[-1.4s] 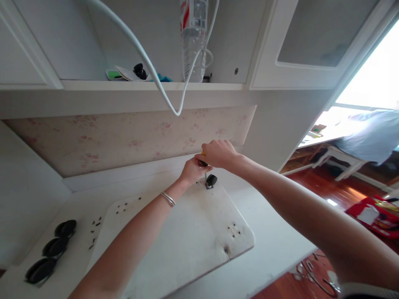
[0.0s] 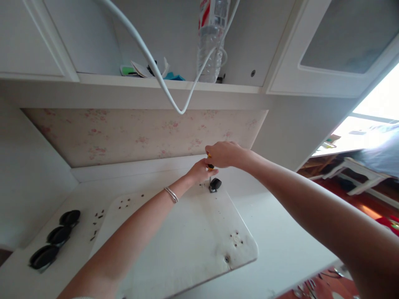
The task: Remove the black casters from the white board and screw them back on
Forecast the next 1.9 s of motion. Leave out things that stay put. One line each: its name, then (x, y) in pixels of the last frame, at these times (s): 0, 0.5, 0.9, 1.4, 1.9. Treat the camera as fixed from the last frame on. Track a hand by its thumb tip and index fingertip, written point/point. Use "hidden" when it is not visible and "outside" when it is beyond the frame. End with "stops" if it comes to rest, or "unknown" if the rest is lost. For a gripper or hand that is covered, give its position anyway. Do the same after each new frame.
left hand: (218, 172)/(215, 170) (216, 172)/(214, 170) (216, 171)/(213, 170) (213, 171)/(211, 171) (207, 180)/(206, 170)

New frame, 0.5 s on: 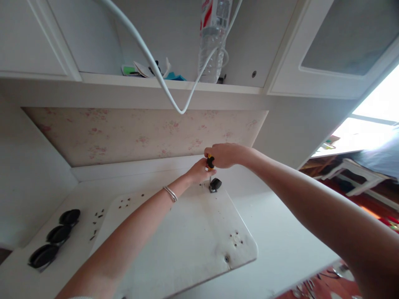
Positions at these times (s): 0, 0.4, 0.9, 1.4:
left hand: (216, 172)/(215, 170) (216, 171)/(214, 170) (214, 172)/(212, 171) (207, 180)/(206, 170)

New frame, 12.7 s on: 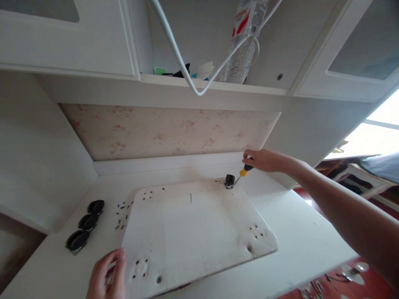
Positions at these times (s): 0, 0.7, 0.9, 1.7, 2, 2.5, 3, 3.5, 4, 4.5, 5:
right hand: (243, 160)/(245, 161) (240, 162)/(242, 161) (243, 167)/(238, 161) (243, 166)/(238, 160) (242, 160)/(241, 158) (242, 165)/(237, 161) stops

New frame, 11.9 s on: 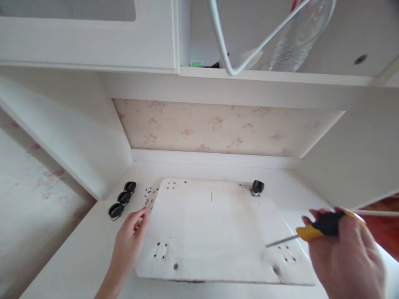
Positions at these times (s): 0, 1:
yellow and black screwdriver: (315, 230) (281, 171)
left hand: (148, 215)/(148, 211) (162, 231)/(160, 224)
right hand: (342, 212)/(333, 209) (283, 152)/(286, 155)

